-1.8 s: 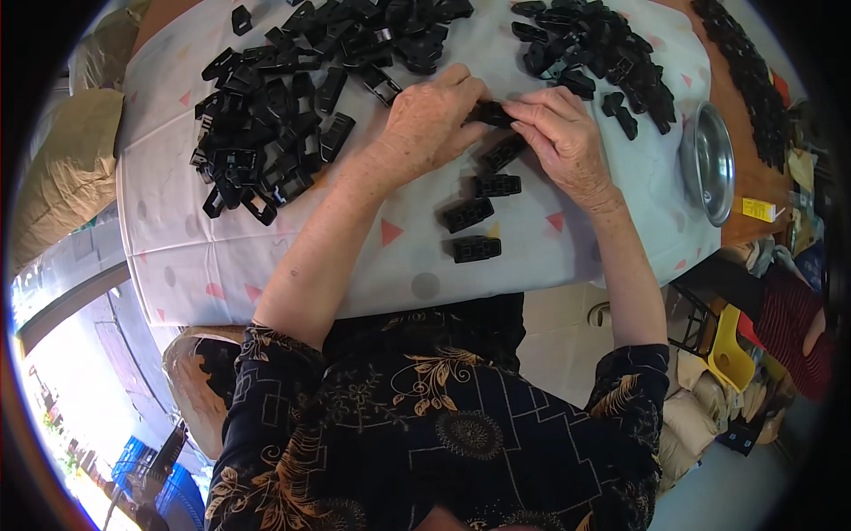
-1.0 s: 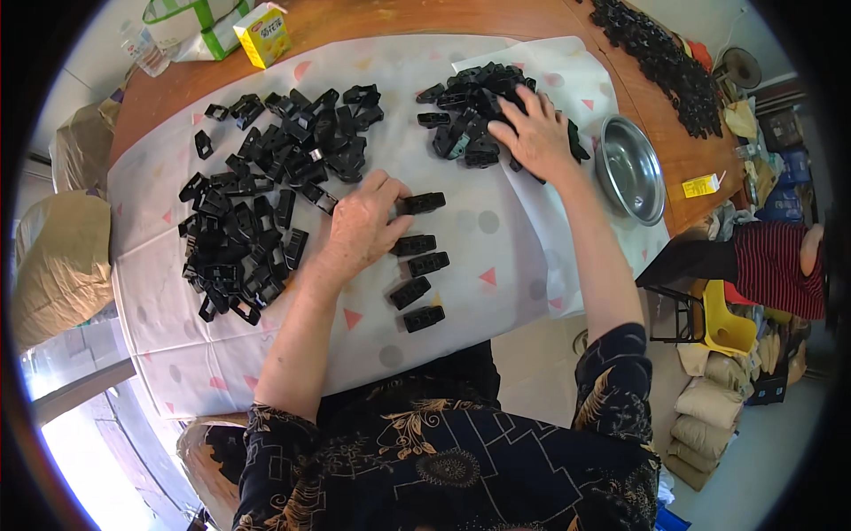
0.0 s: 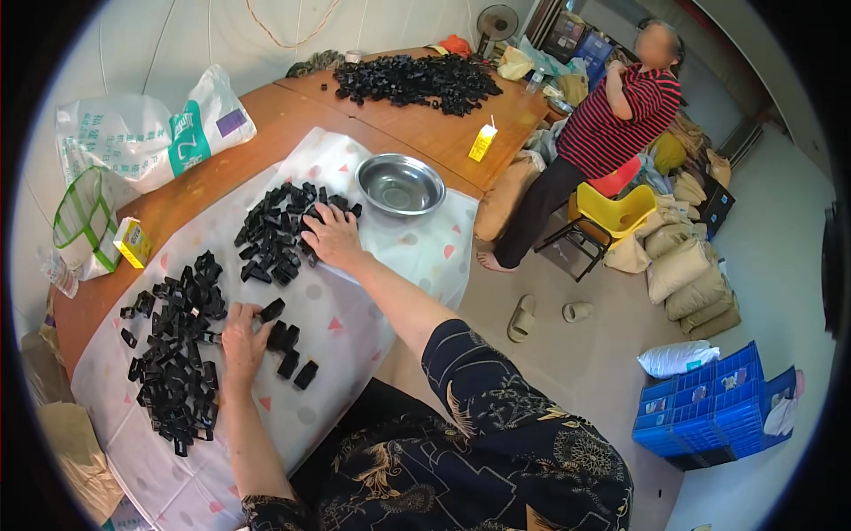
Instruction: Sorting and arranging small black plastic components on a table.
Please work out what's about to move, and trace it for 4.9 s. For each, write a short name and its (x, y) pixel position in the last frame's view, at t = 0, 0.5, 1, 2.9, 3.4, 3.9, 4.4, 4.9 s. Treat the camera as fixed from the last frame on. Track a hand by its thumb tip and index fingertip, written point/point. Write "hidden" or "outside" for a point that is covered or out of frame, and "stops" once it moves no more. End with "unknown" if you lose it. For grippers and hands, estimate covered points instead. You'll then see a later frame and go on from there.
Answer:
black plastic buckle: (271, 311) (273, 333) stops
black plastic insert: hidden hidden (327, 215) (285, 290) (275, 307) hidden hidden hidden
black plastic buckle frame: hidden hidden hidden hidden hidden hidden (239, 304) (267, 293)
left hand: (267, 327)/(258, 313) (274, 336)/(263, 323) (240, 345)/(235, 329) (270, 314)/(264, 298) (272, 318)/(263, 304) (232, 316)/(228, 300) (241, 314)/(233, 302) (265, 307)/(253, 292)
right hand: (304, 236)/(306, 217) (333, 218)/(328, 213) (320, 215)/(319, 200) (298, 293)/(283, 285) (287, 308)/(269, 301) (292, 276)/(280, 264) (285, 274)/(279, 262) (273, 279)/(259, 274)

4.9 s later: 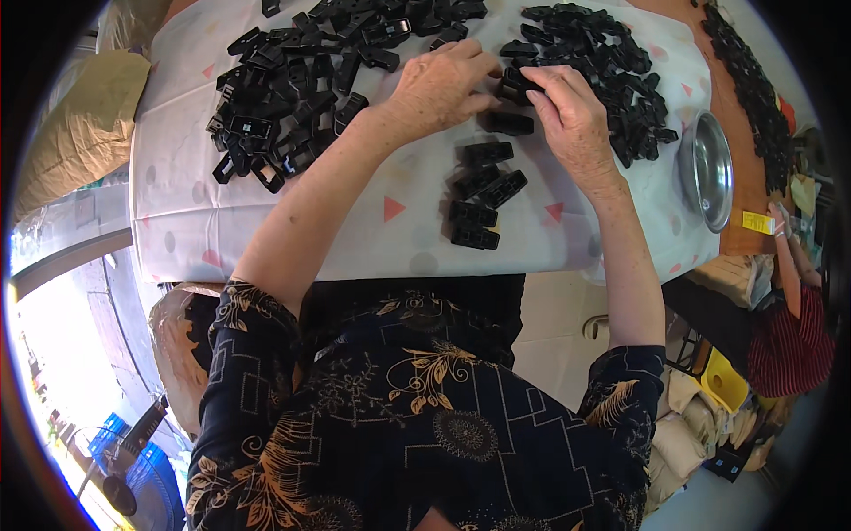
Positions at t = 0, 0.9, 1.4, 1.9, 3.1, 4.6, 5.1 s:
black plastic buckle frame: (507, 90) (505, 82) (512, 101) (474, 121) hidden hidden hidden
black plastic buckle frame: hidden hidden hidden hidden hidden (444, 138) (425, 128)
black plastic insert: hidden hidden hidden hidden hidden (514, 119) (454, 131)
left hand: (489, 101)/(491, 72) (493, 93)/(496, 71) (487, 193)/(480, 113) (476, 165)/(471, 120) (263, 283)/(247, 250) (435, 133)/(455, 105) (429, 136)/(439, 109)
right hand: (536, 91)/(530, 70) (539, 109)/(518, 81) (510, 113)/(500, 85) (487, 112)/(483, 93) (329, 191)/(311, 162) (517, 131)/(514, 107) (465, 135)/(457, 113)

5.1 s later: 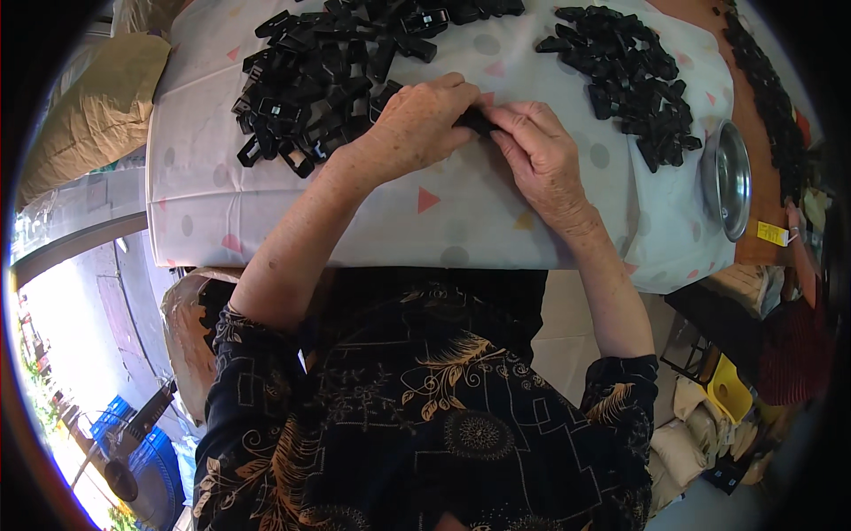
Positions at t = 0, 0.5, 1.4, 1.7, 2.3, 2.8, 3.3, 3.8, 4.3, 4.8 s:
black plastic buckle frame: (472, 119) (478, 115) (488, 150) stops
black plastic buckle frame: hidden hidden (514, 47) (503, 41) (507, 86) (529, 112) (529, 117) (529, 123) (534, 128) (539, 130)
black plastic insert: hidden hidden (558, 156) (558, 156) (558, 156) (548, 149) (556, 152) (578, 138) (552, 126) hidden
left hand: (462, 130)/(473, 104) (460, 132)/(474, 108) (495, 41)/(498, 28) (483, 48)/(473, 34) (481, 71)/(485, 55) (517, 120)/(521, 88) (509, 105)/(541, 97) (503, 125)/(516, 104) (512, 140)/(519, 119) (519, 120)/(521, 94)
right hand: (498, 131)/(492, 108) (494, 150)/(481, 123) (561, 73)/(551, 45) (547, 69)/(544, 40) (559, 144)/(548, 118) (553, 155)/(549, 124) (551, 157)/(550, 129) (565, 146)/(564, 120) (553, 150)/(549, 126) (549, 151)/(544, 128)

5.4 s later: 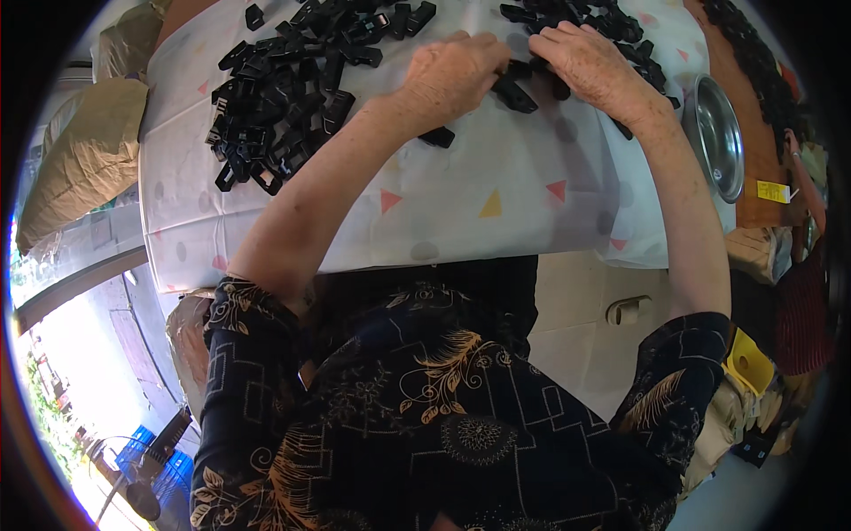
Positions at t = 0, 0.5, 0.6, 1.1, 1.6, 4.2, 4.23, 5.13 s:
black plastic buckle frame: (515, 69) (498, 102) (498, 102) (489, 95) (489, 101) (507, 106) stops
black plastic insert: (540, 64) (543, 83) (549, 82) (504, 93) hidden hidden hidden hidden
black plastic buckle frame: hidden hidden hidden hidden hidden outside outside (478, 46)
left hand: (489, 76)/(496, 67) (479, 115)/(483, 91) (478, 114)/(480, 89) (484, 111)/(487, 89) (487, 119)/(489, 95) outside outside (455, 42)/(485, 25)
right hand: (563, 62)/(546, 52) (547, 89)/(549, 70) (549, 92)/(554, 75) (513, 104)/(511, 93) (530, 123)/(511, 103) (528, 35)/(508, 7) (527, 36)/(506, 10) (544, 53)/(531, 29)

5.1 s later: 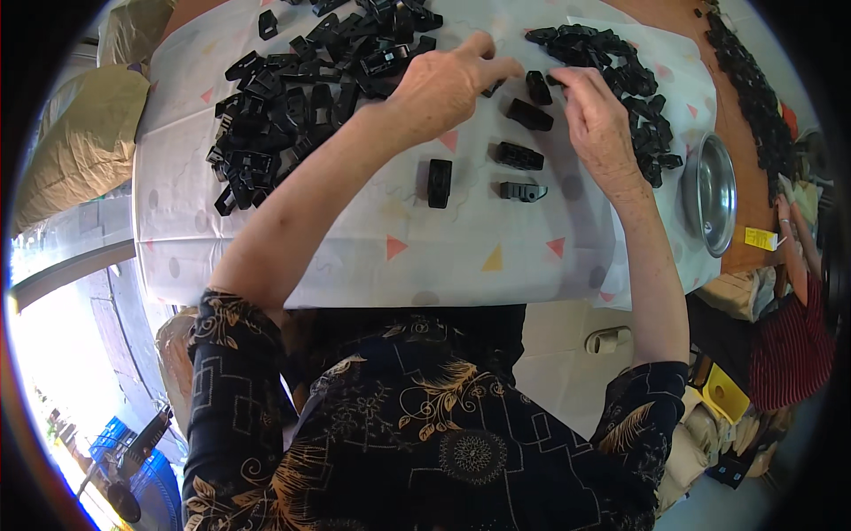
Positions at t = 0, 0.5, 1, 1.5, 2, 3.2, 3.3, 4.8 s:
black plastic buckle: (529, 115) (529, 115) (529, 115) (529, 115) (529, 115) (529, 115) (540, 145) hidden
black plastic buckle frame: (493, 86) (499, 82) (508, 79) (516, 81) (508, 75) (536, 100) (531, 103) hidden
black plastic insert: (539, 88) (541, 65) (550, 63) (536, 72) (520, 80) hidden hidden hidden
left hand: (471, 79)/(503, 65) (475, 87)/(487, 60) (510, 106)/(489, 75) (497, 88)/(501, 66) (494, 84)/(496, 66) (520, 182)/(502, 122) (525, 189)/(516, 134) (317, 201)/(315, 178)
right hand: (559, 102)/(550, 77) (544, 76)/(543, 54) (554, 72)/(554, 49) (544, 83)/(538, 60) (531, 84)/(521, 66) (543, 101)/(529, 78) (543, 107)/(529, 87) (586, 208)/(587, 191)

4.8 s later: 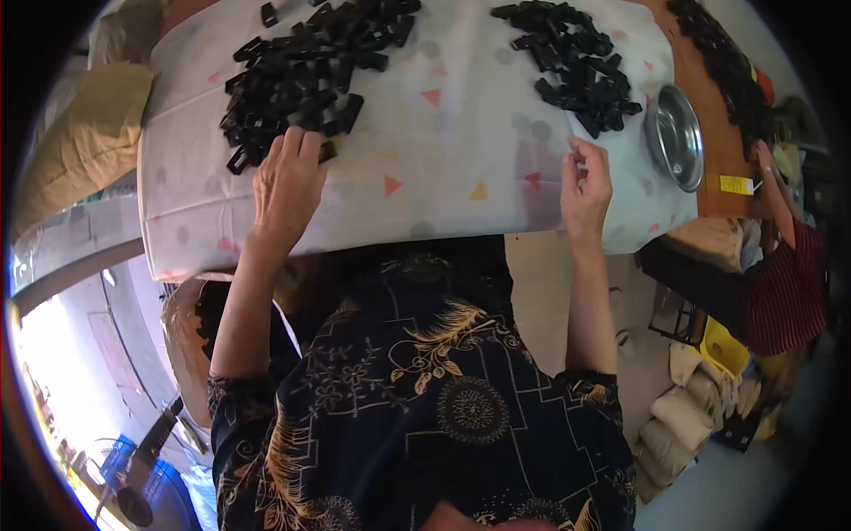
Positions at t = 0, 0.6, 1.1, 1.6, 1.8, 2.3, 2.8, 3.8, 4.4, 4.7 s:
black plastic buckle frame: (324, 151) (406, 156) (407, 162) (399, 162) (391, 161) (419, 153) stops
black plastic insert: hidden (566, 100) (463, 140) (426, 156) (421, 159) hidden hidden hidden hidden hidden
black plastic buckle frame: hidden hidden hidden hidden hidden hidden (411, 94) (427, 115) (415, 98) (423, 100)
black plastic insert: hidden (534, 88) (534, 88) (534, 88) (534, 88) (534, 88) (520, 77) (436, 115) hidden hidden
left hand: (319, 163)/(317, 141) (405, 177)/(397, 150) stops
right hand: (563, 157)/(563, 141) (563, 110)/(563, 93) (468, 151)/(462, 131) (440, 165)/(426, 144) (436, 168)/(421, 151) (459, 157)/(450, 131) (523, 95)/(519, 76) (463, 129)/(436, 105) (450, 111)/(429, 88) (425, 67)/(415, 53)

